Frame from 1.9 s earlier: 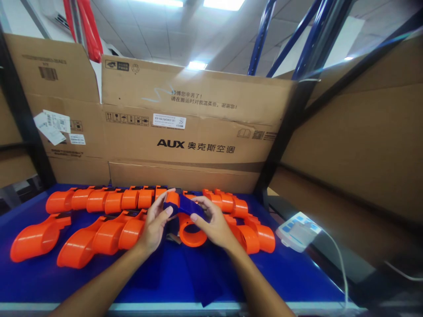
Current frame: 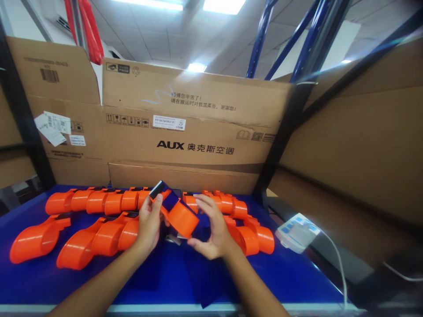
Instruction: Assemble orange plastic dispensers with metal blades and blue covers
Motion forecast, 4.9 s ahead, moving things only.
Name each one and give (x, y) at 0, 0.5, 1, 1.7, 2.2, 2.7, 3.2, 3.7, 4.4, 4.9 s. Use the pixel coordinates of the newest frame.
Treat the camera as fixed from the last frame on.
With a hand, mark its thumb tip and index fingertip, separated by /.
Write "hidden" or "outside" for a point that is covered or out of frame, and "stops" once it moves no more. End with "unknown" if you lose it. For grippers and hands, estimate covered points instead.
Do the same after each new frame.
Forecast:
orange tape dispenser: (177, 214) (186, 198) (205, 195) (205, 206) stops
orange tape dispenser: (214, 200) (214, 200) (214, 200) (214, 200) (211, 195) (211, 196) (193, 195) (165, 220) (163, 231) (168, 234)
blue plastic cover: (172, 200) (178, 184) hidden hidden hidden hidden hidden hidden hidden hidden
metal blade: hidden (184, 236) (184, 236) (184, 236) (184, 236) (184, 236) (184, 236) (184, 236) (186, 221) (195, 197)
left hand: (161, 194)/(161, 197) (154, 192)/(161, 190) (158, 194)/(167, 197) (161, 196)/(169, 199) (165, 199)/(171, 199) (167, 200)/(171, 201) (174, 201)/(173, 192) (163, 195)/(176, 202) (164, 196)/(175, 207) (170, 200)/(176, 213)
right hand: (188, 239)/(195, 199) (187, 218)/(197, 189) (201, 204)/(212, 184) (214, 209)/(210, 191) (218, 209)/(212, 192) (219, 202)/(216, 192) (200, 208)/(201, 185) (185, 228)/(183, 203) (189, 224)/(189, 226) (200, 199)/(198, 201)

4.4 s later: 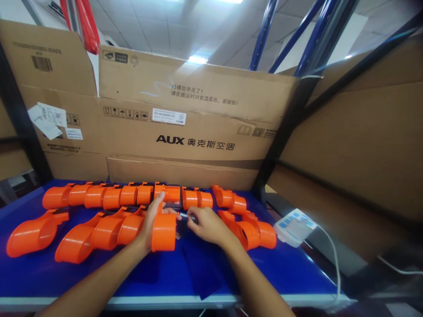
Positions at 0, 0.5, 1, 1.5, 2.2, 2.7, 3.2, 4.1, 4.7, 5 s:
orange tape dispenser: (165, 225) (169, 229) (170, 231) (176, 235) (164, 227) (160, 219) (168, 224) (183, 236) (180, 237) (180, 235)
metal blade: (186, 216) (196, 192) (193, 193) (187, 194) (174, 187) (167, 184) (173, 188) hidden hidden hidden
left hand: (164, 191)/(175, 202) (170, 195)/(176, 208) (173, 196)/(177, 205) (179, 200)/(182, 203) (168, 193)/(173, 202) (162, 187)/(169, 198) (167, 191)/(170, 203) (182, 205)/(182, 200) (179, 205)/(180, 204) (178, 204)/(180, 207)
right hand: (189, 218)/(188, 221) (200, 194)/(198, 196) (198, 195)/(195, 197) (196, 202)/(190, 193) (189, 210)/(180, 199) (181, 221)/(169, 211) (184, 223)/(184, 220) (192, 202)/(188, 195) (199, 197)/(193, 188) (210, 210)/(207, 211)

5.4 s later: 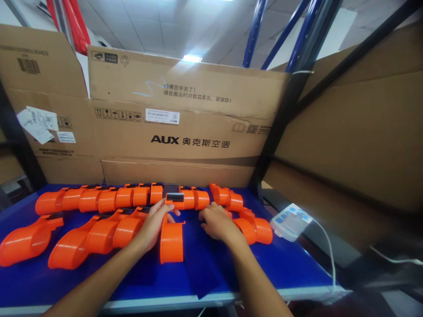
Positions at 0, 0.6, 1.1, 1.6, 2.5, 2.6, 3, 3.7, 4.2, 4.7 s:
orange tape dispenser: (172, 236) (172, 238) (173, 238) (173, 238) (170, 246) (171, 251) (172, 248) (167, 246) (166, 250) (171, 244)
small blue side cap: hidden (193, 200) (187, 197) (183, 205) (186, 204) (186, 205) (180, 205) (173, 204) stops
left hand: (174, 204)/(176, 207) (178, 205)/(176, 202) (178, 204)/(176, 200) (178, 203)/(177, 199) (181, 208)/(180, 196) (183, 211)/(182, 194) (183, 210)/(186, 200) (171, 198)/(182, 200) (171, 200)/(182, 200) (173, 198)/(180, 198)
right hand: (204, 223)/(201, 222) (193, 199)/(192, 196) (188, 199)/(190, 199) (184, 207)/(187, 209) (190, 198)/(184, 191) (190, 200)/(181, 191) (185, 203)/(185, 198) (188, 215)/(192, 222) (200, 228)/(194, 227) (195, 201)/(200, 201)

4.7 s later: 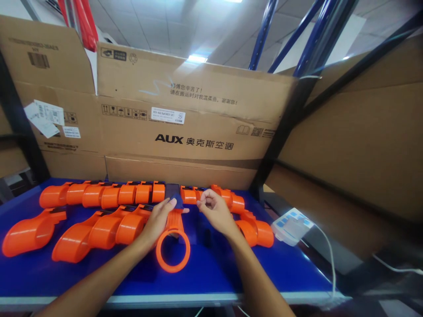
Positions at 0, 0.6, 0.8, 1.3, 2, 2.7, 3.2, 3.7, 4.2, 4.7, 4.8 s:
orange tape dispenser: (173, 242) (169, 235) (173, 237) (191, 219) (188, 219) (177, 208) (179, 208) (181, 225) (183, 199) (219, 184) (218, 186)
blue plastic cover: hidden (196, 211) (192, 211) (188, 201) (193, 206) (188, 209) (188, 206) (178, 203) (171, 188) hidden hidden
black blade holder: hidden hidden hidden (173, 194) hidden hidden hidden (170, 187) (157, 180) hidden hidden
small blue side cap: (176, 202) (165, 194) (171, 198) hidden hidden hidden hidden hidden hidden hidden hidden
left hand: (176, 197)/(182, 198) (166, 193)/(177, 192) (170, 195)/(177, 193) (180, 205)/(175, 188) (177, 206)/(174, 188) (179, 204)/(171, 191) (171, 201)/(172, 185) (166, 194)/(167, 190) (156, 188)/(158, 189) (163, 192)/(167, 189) (165, 193)/(168, 189)
right hand: (197, 201)/(203, 201) (190, 202)/(187, 209) (194, 198)/(192, 205) (191, 206)/(193, 195) (186, 215)/(187, 196) (183, 217)/(186, 192) (185, 214)/(189, 189) (197, 201)/(183, 199) (193, 209)/(197, 187) (218, 184)/(228, 175) (217, 185)/(225, 178)

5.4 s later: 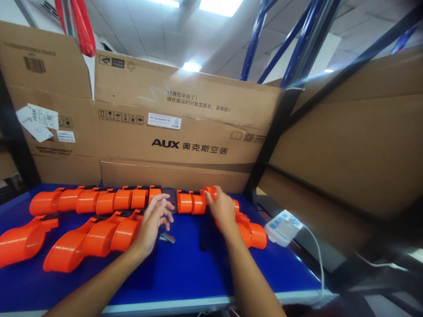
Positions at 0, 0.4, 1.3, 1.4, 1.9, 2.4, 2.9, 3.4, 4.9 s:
orange tape dispenser: hidden hidden (222, 197) (222, 197) (222, 195) (225, 183) (175, 205) (161, 218) (163, 229)
metal blade: (167, 238) (167, 238) (167, 238) (167, 238) (167, 238) (167, 238) (167, 238) hidden (179, 228)
left hand: (165, 200)/(168, 195) (165, 200)/(169, 196) (168, 201)/(173, 201) (168, 201)/(173, 201) (168, 201)/(171, 200) (167, 200)/(171, 200) (164, 196)/(167, 192) (154, 192)/(166, 204) (165, 196)/(168, 207)
right hand: (207, 191)/(214, 186) (216, 195)/(214, 192) (221, 199)/(223, 195) (221, 198)/(223, 195) (220, 192)/(226, 191) (222, 185)/(228, 189) (179, 221)/(194, 218) (169, 245)/(173, 235) (188, 230)/(185, 229)

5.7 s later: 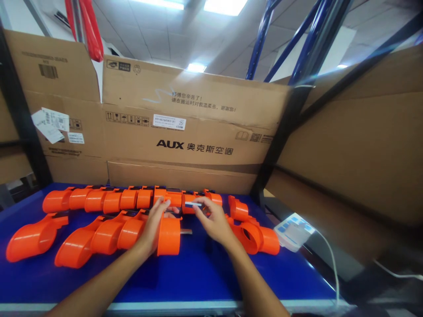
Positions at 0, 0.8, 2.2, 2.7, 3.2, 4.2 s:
orange tape dispenser: hidden (168, 233) (175, 239) (153, 220) (147, 216) hidden
metal blade: (193, 204) (195, 199) (183, 198) (161, 183) (153, 181) hidden
right hand: (193, 206)/(192, 205) (196, 201)/(193, 195) (192, 206)/(189, 208) (183, 221)/(174, 209) (173, 237)/(165, 236) (198, 224)/(197, 220)

